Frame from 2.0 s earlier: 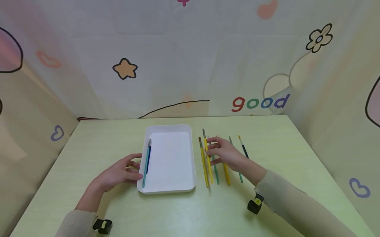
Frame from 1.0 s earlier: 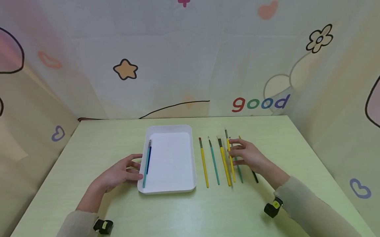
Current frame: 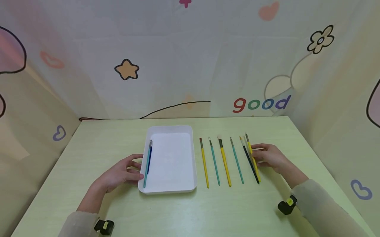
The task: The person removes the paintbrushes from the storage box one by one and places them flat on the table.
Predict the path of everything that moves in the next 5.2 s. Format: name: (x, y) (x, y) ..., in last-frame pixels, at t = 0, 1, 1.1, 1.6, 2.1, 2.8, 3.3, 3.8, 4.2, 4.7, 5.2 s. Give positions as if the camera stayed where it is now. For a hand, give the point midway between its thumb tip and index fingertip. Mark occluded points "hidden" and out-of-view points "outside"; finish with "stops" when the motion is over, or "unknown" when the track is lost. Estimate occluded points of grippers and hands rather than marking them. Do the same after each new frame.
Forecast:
right hand: (248, 148) (254, 151) (254, 151) (255, 152) (255, 149) (233, 143) (206, 145) (177, 151) (163, 155) (158, 154) (158, 154)

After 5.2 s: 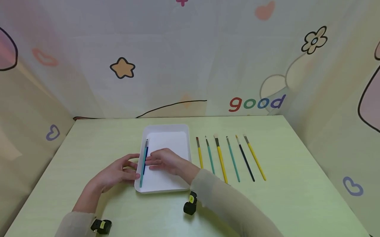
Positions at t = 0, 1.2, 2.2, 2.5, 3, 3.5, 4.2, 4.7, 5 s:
teal paintbrush: (143, 163) (144, 160) (143, 159) (143, 158) (145, 159) (151, 157) (165, 152) (173, 152) (181, 150)
right hand: (154, 153) (150, 156) (147, 157) (147, 157) (150, 157) (156, 156) (168, 152) (176, 150) (183, 148)

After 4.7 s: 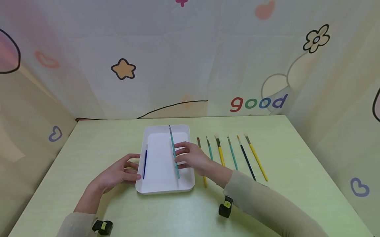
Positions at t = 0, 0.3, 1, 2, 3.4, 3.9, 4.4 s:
teal paintbrush: (174, 152) (181, 150) (200, 149) (237, 149) (263, 154) (265, 156) (265, 156)
right hand: (177, 150) (184, 149) (202, 149) (235, 147) (260, 153) (262, 154) (263, 155)

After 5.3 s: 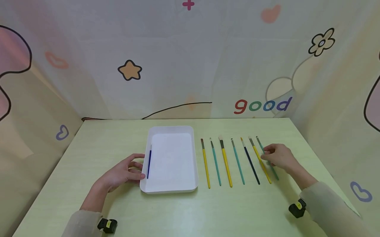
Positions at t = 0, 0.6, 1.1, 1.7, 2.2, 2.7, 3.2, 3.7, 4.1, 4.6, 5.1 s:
small dark blue paintbrush: (149, 163) (149, 163) (149, 163) (149, 163) (149, 163) (149, 163) (149, 163) (149, 162) (148, 165) (147, 170) (147, 170)
right hand: (259, 152) (228, 145) (208, 146) (187, 150) (172, 156) (163, 155) (159, 154) (160, 154) (156, 154) (154, 160) (151, 162)

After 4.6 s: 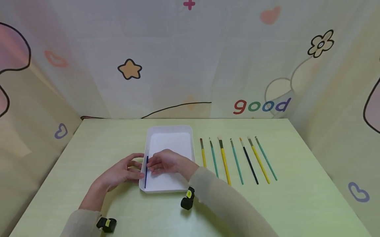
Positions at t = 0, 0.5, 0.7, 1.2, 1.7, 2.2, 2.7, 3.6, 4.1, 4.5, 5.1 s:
small dark blue paintbrush: (147, 169) (146, 169) (146, 169) (151, 165) (160, 163) (169, 160) (180, 159) (214, 157) (235, 157) (247, 156) (260, 154)
right hand: (154, 160) (150, 162) (150, 161) (155, 158) (163, 156) (171, 152) (181, 149) (213, 147) (232, 148) (243, 146) (255, 146)

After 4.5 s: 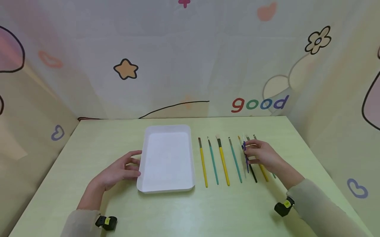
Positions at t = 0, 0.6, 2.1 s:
small dark blue paintbrush: (246, 155) (258, 153) (274, 155)
right hand: (242, 145) (254, 144) (268, 149)

